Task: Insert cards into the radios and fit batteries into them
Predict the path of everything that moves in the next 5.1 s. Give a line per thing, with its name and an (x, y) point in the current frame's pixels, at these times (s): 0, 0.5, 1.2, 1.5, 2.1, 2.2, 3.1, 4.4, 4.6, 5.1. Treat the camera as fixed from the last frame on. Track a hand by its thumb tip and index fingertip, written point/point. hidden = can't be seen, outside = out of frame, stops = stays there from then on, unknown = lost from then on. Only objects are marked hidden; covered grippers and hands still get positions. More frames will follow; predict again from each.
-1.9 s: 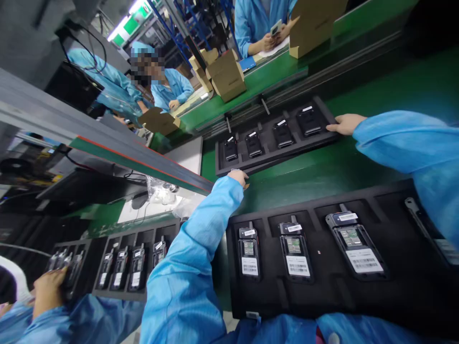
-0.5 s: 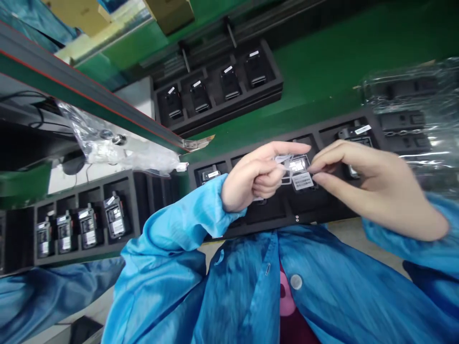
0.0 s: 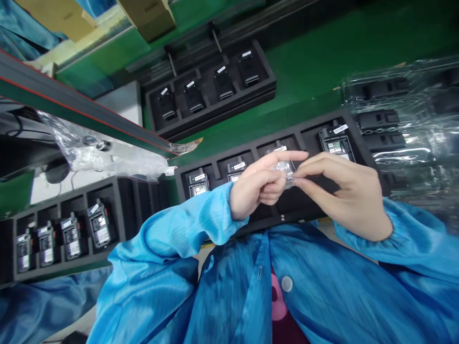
bunch of thin white frames: (284, 172) (292, 174) (299, 118) (310, 131) (317, 140) (317, 140) (321, 144) (291, 160) (284, 163) (246, 147)
thin white rectangular frame: hidden (304, 190) (363, 155) (342, 146) (335, 147) (335, 147) (337, 147) hidden hidden hidden
thin white rectangular frame: hidden hidden hidden hidden hidden hidden hidden (302, 160) (296, 165) (287, 174)
left hand: (292, 173)/(306, 159) (318, 173)/(315, 170) (314, 141)/(327, 142) (309, 155)/(321, 155) (312, 161)/(333, 154) (314, 160)/(333, 153) (319, 164)/(329, 157) (290, 170)/(318, 137) (286, 177)/(312, 139) (258, 156)/(274, 156)
right hand: (296, 179)/(297, 181) (313, 202)/(313, 204) (372, 146)/(377, 147) (345, 142)/(348, 142) (342, 139)/(345, 141) (342, 138)/(345, 140) (356, 167)/(344, 154) (318, 151)/(318, 148) (297, 156)/(299, 158) (288, 165)/(291, 168)

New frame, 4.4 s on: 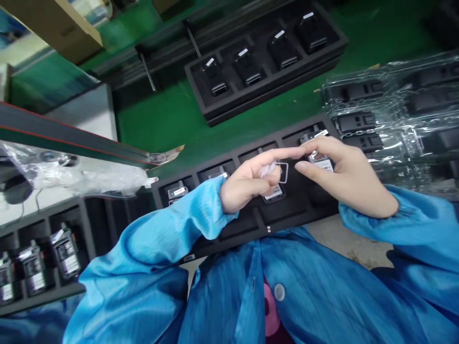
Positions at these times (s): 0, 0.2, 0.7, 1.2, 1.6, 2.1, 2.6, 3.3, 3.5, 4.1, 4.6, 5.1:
bunch of thin white frames: (271, 172) (264, 176) (225, 159) (238, 169) (253, 177) (252, 178) (254, 179) (247, 168) (234, 168) (199, 211) (200, 203) (204, 207)
thin white rectangular frame: (282, 172) (276, 178) (268, 186) (268, 178) (266, 174) (267, 175) (268, 173) (267, 174) hidden hidden hidden hidden
thin white rectangular frame: hidden hidden hidden hidden hidden hidden hidden hidden hidden (208, 208) (202, 205) (206, 221)
left hand: (270, 184)/(297, 147) (266, 192)/(291, 150) (237, 169)/(255, 167) (243, 190)/(255, 186) (253, 194)/(265, 185) (252, 193)/(267, 182) (252, 195)/(265, 183) (247, 185)/(259, 170) (244, 192)/(265, 176) (195, 238)/(224, 179) (195, 208)/(214, 175) (200, 206)/(219, 185)
right hand: (297, 164)/(298, 160) (276, 170)/(279, 170) (269, 178)/(273, 180) (268, 171)/(272, 173) (266, 166)/(271, 168) (266, 167)/(272, 165) (289, 186)/(277, 179) (281, 184)/(273, 168) (275, 182)/(267, 172) (211, 207)/(214, 204) (198, 214)/(201, 208) (211, 226)/(206, 229)

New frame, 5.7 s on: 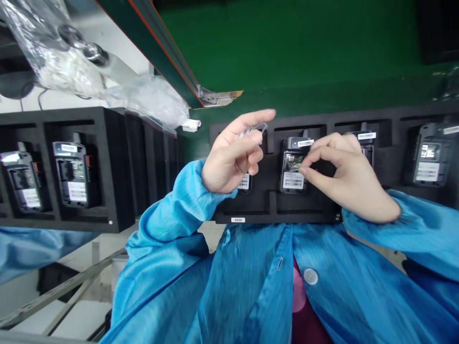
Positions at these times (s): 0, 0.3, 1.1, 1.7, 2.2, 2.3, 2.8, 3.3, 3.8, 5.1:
bunch of thin white frames: (254, 132) (266, 143) (275, 159) (275, 152) (272, 149) (274, 151) (267, 170) (237, 168) (191, 161) (216, 164)
thin white rectangular frame: hidden hidden hidden hidden hidden hidden (290, 180) (252, 188) (238, 164) (237, 163)
left hand: (261, 130)/(276, 114) (275, 173)/(289, 178) (276, 177)/(290, 167) (277, 171)/(290, 156) (277, 168)/(290, 157) (288, 176)/(309, 163) (276, 181)/(296, 133) (234, 168)/(251, 136) (210, 180)/(226, 176) (230, 181)/(234, 167)
right hand: (304, 167)/(305, 169) (303, 157)/(306, 158) (311, 157)/(314, 151) (306, 179)/(305, 157) (309, 178)/(306, 157) (320, 174)/(317, 155) (306, 189)/(303, 179) (269, 200)/(266, 204) (243, 160)/(247, 160) (257, 181)/(251, 171)

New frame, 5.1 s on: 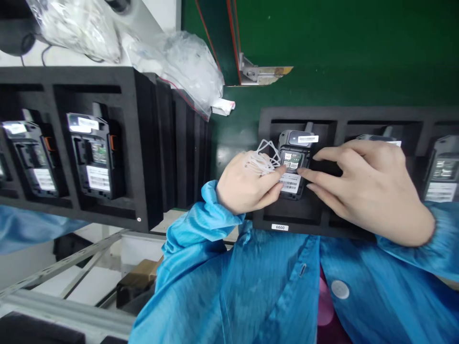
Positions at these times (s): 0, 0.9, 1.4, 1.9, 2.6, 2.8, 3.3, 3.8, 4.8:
bunch of thin white frames: (263, 159) (260, 137) (394, 130) outside outside outside outside outside (446, 92)
thin white rectangular frame: (291, 161) (305, 160) hidden hidden hidden hidden hidden hidden hidden
left hand: (282, 182)/(284, 165) (269, 169)/(309, 131) (376, 183)/(403, 154) outside/(444, 162) outside outside outside outside (434, 146)/(430, 129)

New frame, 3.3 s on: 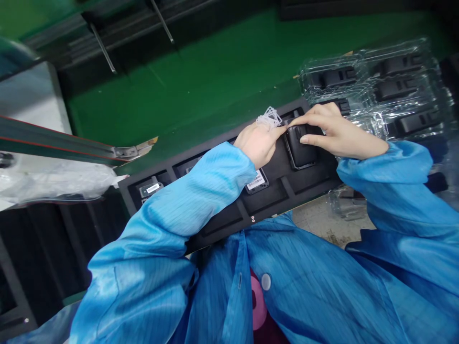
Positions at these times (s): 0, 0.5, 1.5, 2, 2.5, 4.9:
bunch of thin white frames: (269, 118) (272, 121) (216, 130) (216, 126) (219, 124) (170, 149)
black radio battery: (334, 105) (334, 105) (336, 101) (249, 167) (246, 174) (251, 170)
left hand: (272, 139)/(284, 127) (274, 140)/(287, 128) (237, 156)/(235, 145) (234, 151)/(237, 145) (235, 150)/(238, 146) (196, 175)/(196, 170)
right hand: (301, 139)/(289, 125) (303, 146)/(296, 125) (333, 98)/(356, 90) (256, 166)/(249, 144) (248, 168)/(238, 155) unknown

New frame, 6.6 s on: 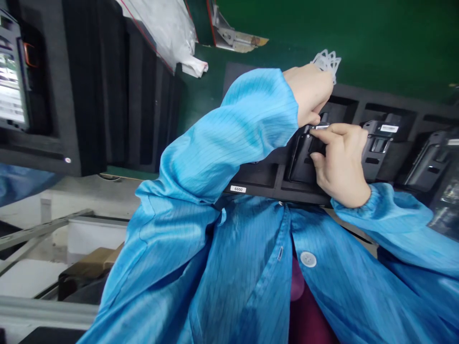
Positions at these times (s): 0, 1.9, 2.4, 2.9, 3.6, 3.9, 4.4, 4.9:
bunch of thin white frames: (326, 65) (294, 79) (279, 49) (227, 48) (220, 51) (219, 55) (174, 95) (188, 122)
black radio battery: hidden hidden hidden (377, 128) (250, 137) stops
left hand: (309, 115)/(307, 118) (299, 140)/(282, 116) (291, 120)/(280, 98) (252, 105)/(255, 96) (249, 93)/(250, 95) (247, 92)/(250, 91) (220, 118)/(210, 124) (223, 142)/(207, 150)

